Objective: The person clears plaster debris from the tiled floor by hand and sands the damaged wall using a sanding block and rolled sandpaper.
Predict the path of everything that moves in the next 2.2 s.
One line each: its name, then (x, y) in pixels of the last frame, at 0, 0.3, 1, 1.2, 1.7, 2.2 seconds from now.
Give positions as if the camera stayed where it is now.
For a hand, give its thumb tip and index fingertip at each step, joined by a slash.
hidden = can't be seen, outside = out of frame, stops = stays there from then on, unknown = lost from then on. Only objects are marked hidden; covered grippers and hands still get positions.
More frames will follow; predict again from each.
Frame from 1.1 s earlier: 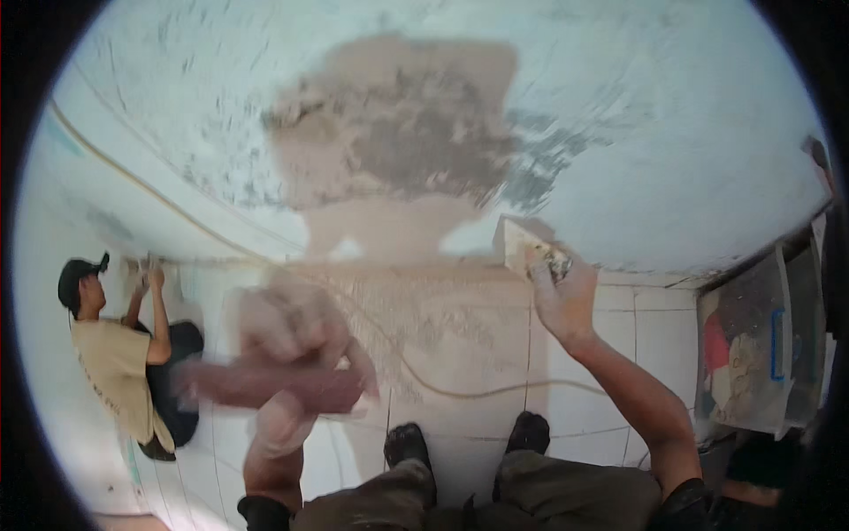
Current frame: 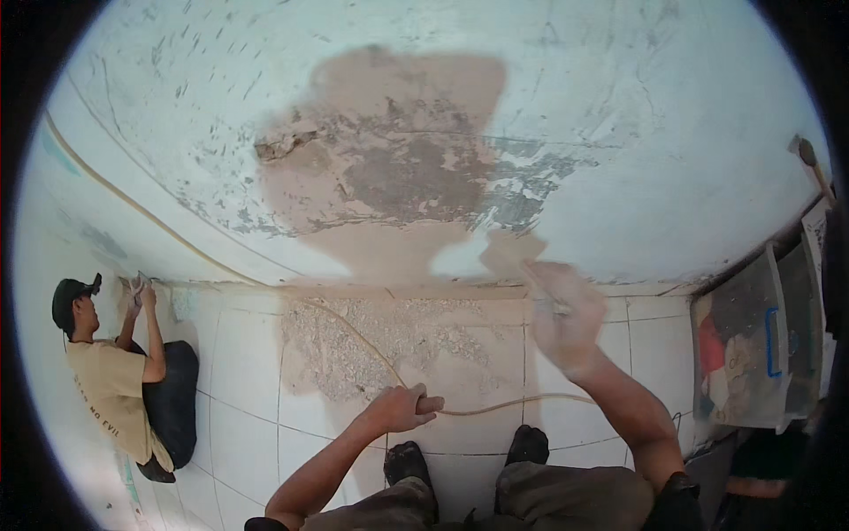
metal putty scraper: (528, 269) (508, 270) (561, 250) (499, 276) (492, 264) (472, 291)
rolled reddish-brown sandpaper: (427, 404) (430, 411) (407, 390) (410, 384) (400, 374) (387, 365)
left hand: (433, 419)/(417, 404) (436, 429)/(420, 414) (416, 397)/(403, 387) (416, 392)/(406, 383) (411, 377)/(403, 369) (398, 367)/(391, 344)
right hand: (532, 289)/(526, 265) (520, 277)/(505, 255) (561, 282)/(557, 264) (497, 287)/(488, 272) (506, 281)/(498, 269) (475, 301)/(458, 277)

